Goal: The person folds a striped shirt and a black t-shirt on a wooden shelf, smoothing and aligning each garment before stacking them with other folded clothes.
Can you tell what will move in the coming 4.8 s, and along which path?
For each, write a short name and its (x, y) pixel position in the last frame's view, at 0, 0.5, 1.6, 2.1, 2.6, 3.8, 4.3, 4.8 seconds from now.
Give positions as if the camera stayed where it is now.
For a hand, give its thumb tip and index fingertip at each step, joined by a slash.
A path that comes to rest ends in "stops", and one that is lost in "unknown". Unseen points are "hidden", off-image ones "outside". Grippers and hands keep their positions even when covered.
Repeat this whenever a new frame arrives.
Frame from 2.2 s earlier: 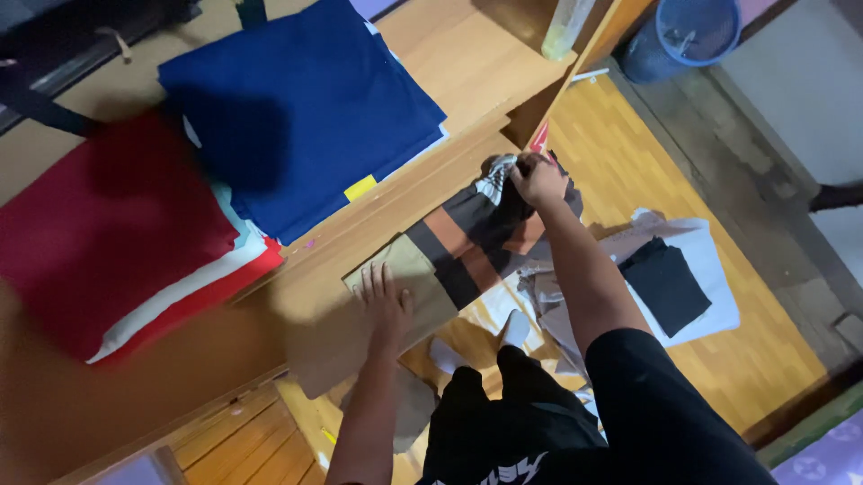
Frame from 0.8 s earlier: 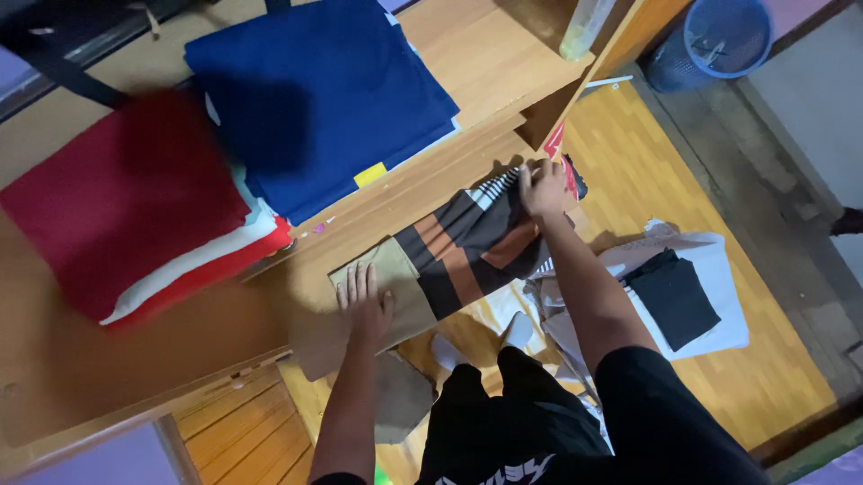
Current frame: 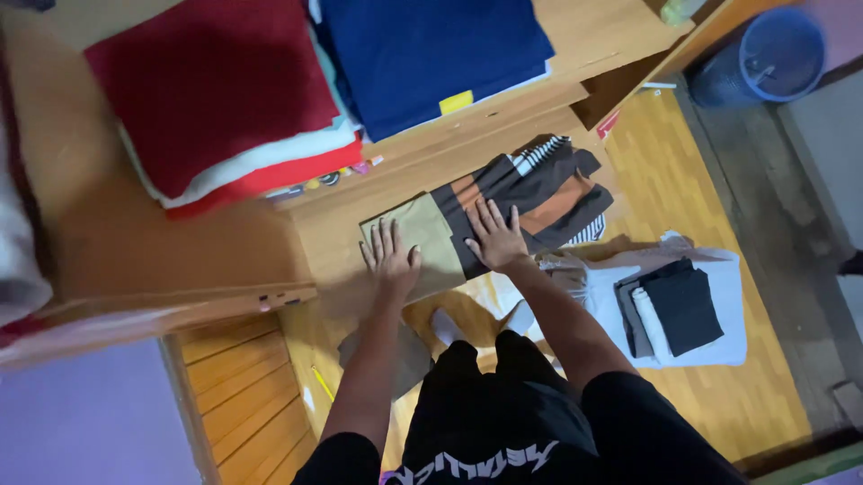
brown, orange and tan striped shirt: (483, 216) (492, 226) (523, 211) (526, 207) (529, 205) (521, 215) (519, 216) (514, 216)
left hand: (417, 251)/(394, 223) (400, 300)/(391, 296) (515, 266)/(500, 242) (509, 247)/(497, 224) (501, 245)/(488, 219) (463, 257)/(474, 232) stops
right hand: (465, 241)/(468, 211) (430, 250)/(431, 221) (517, 194)/(526, 180) (511, 249)/(503, 220) (513, 249)/(508, 219) (537, 235)/(560, 219) (513, 250)/(537, 226) (486, 254)/(497, 226)

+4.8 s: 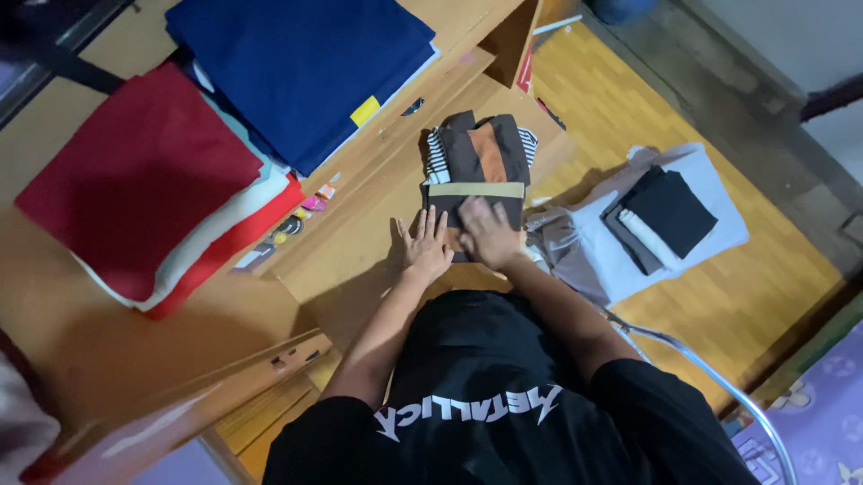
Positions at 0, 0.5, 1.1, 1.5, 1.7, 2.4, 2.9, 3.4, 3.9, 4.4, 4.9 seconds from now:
brown, orange and tan striped shirt: (475, 186) (482, 181) (480, 183) (482, 186) (477, 186) (473, 189) (474, 189) (489, 194) (497, 192) (484, 167) (481, 176)
left hand: (448, 246)/(446, 212) (458, 243)/(443, 212) (466, 254)/(442, 235) (475, 262)/(455, 236) (466, 261)/(449, 234) (464, 260)/(468, 229) (471, 263)/(471, 229) (498, 266)/(497, 238) (480, 246)/(478, 230) (450, 164)/(427, 162) (445, 176)/(426, 173)
right hand: (463, 231)/(462, 201) (477, 225)/(470, 197) (485, 238)/(468, 212) (490, 218)/(480, 208) (495, 223)/(480, 224) (847, 475)/(794, 465) (535, 310)/(543, 310) (541, 242)/(531, 231) (552, 225)/(545, 204) (521, 124)/(526, 126) (523, 147)/(528, 134)

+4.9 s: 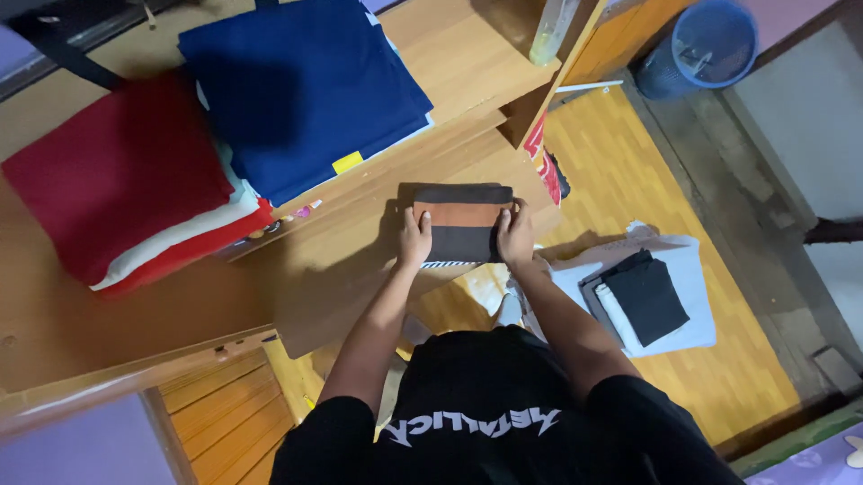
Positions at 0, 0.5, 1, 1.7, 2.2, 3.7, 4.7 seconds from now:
brown, orange and tan striped shirt: (462, 224) (462, 224) (462, 224) (459, 224) (462, 224) (405, 246) (129, 134)
left hand: (429, 213)/(413, 204) (460, 232)/(449, 204) (460, 235)/(449, 204) (453, 237)/(430, 212) (435, 255)/(419, 251) (337, 300)/(329, 281) (4, 223)/outside
right hand: (508, 210)/(517, 198) (465, 228)/(471, 203) (468, 232)/(470, 204) (469, 230)/(481, 201) (492, 234)/(517, 231) (440, 267)/(446, 244) (120, 126)/(167, 119)

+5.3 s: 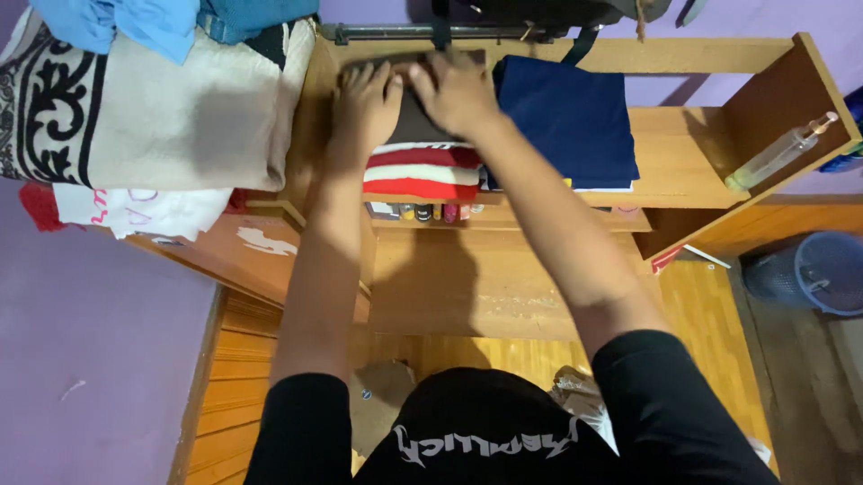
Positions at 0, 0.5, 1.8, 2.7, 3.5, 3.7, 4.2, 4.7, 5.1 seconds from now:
brown, orange and tan striped shirt: (415, 100) (410, 118) (431, 112) (431, 123) stops
black t-shirt with printed logo: (711, 477) (711, 477) (711, 477) (711, 477) (717, 477) (716, 466) (674, 407) (533, 336) (507, 342)
left hand: (396, 79)/(386, 62) (397, 102)/(387, 84) (432, 100)/(431, 76) (542, 360)/(561, 338) (552, 359)/(553, 329) (545, 361)/(550, 329) (622, 392)/(610, 378) (483, 351)/(481, 336) (468, 341)/(461, 333)
right hand: (412, 70)/(427, 59) (413, 103)/(424, 85) (457, 132)/(458, 104) outside (670, 452)/(669, 445) (669, 457)/(666, 456) (700, 391)/(695, 386) (591, 313)/(590, 301) (563, 330)/(568, 336)

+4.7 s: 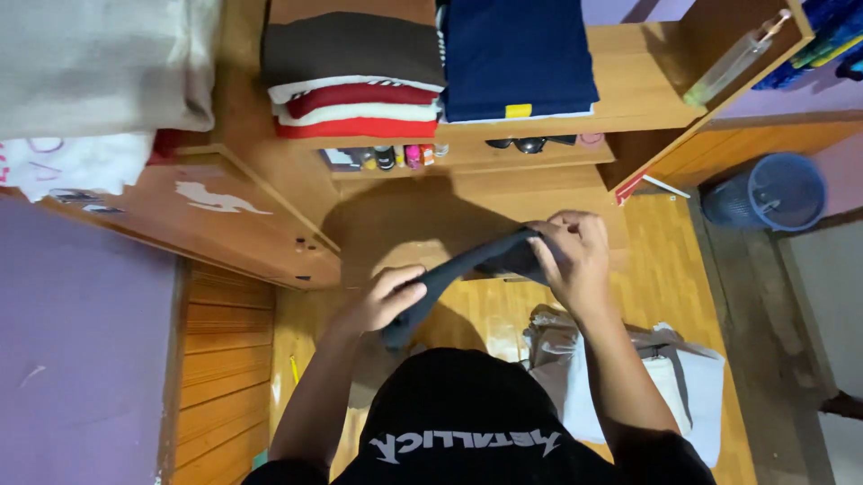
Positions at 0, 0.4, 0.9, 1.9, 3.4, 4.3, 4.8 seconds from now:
black t-shirt with printed logo: (472, 267) (442, 275) (558, 295) (603, 336) (485, 289) (542, 307) (560, 257)
left hand: (432, 290)/(430, 276) (409, 279)/(402, 273) (449, 282)/(437, 273) (567, 335)/(565, 328) (331, 301)/(323, 298) (317, 328)/(327, 327) (304, 240)/(314, 224)
right hand: (532, 240)/(530, 228) (507, 261)/(512, 266) (600, 276)/(603, 279) (573, 366)/(589, 359) (592, 342)/(604, 330) (756, 320)/(728, 302) (785, 165)/(788, 169)

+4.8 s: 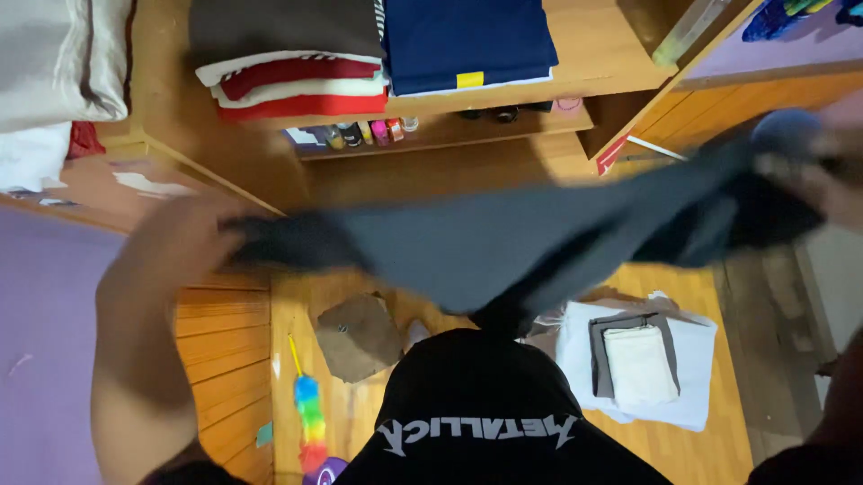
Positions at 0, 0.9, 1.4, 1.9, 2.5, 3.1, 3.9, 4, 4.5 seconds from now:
black t-shirt with printed logo: (506, 242) (452, 205) (461, 225) (458, 224) (461, 225) (455, 213) (455, 206) (454, 200) (454, 198)
left hand: (246, 236)/(258, 218) (318, 297)/(329, 277) (358, 295)/(367, 270) (379, 290)/(366, 267) (386, 245)/(372, 223) (382, 202)/(367, 178) (395, 185)/(375, 159) (394, 179)/(373, 154) (402, 226)/(388, 202)
right hand: (764, 131)/(768, 135) (597, 292)/(601, 290) (554, 292)/(561, 298) (545, 320)/(556, 324) (540, 294)/(543, 296) (522, 189)/(530, 170) (501, 174)/(518, 147) (499, 168)/(517, 142) (509, 217)/(522, 193)

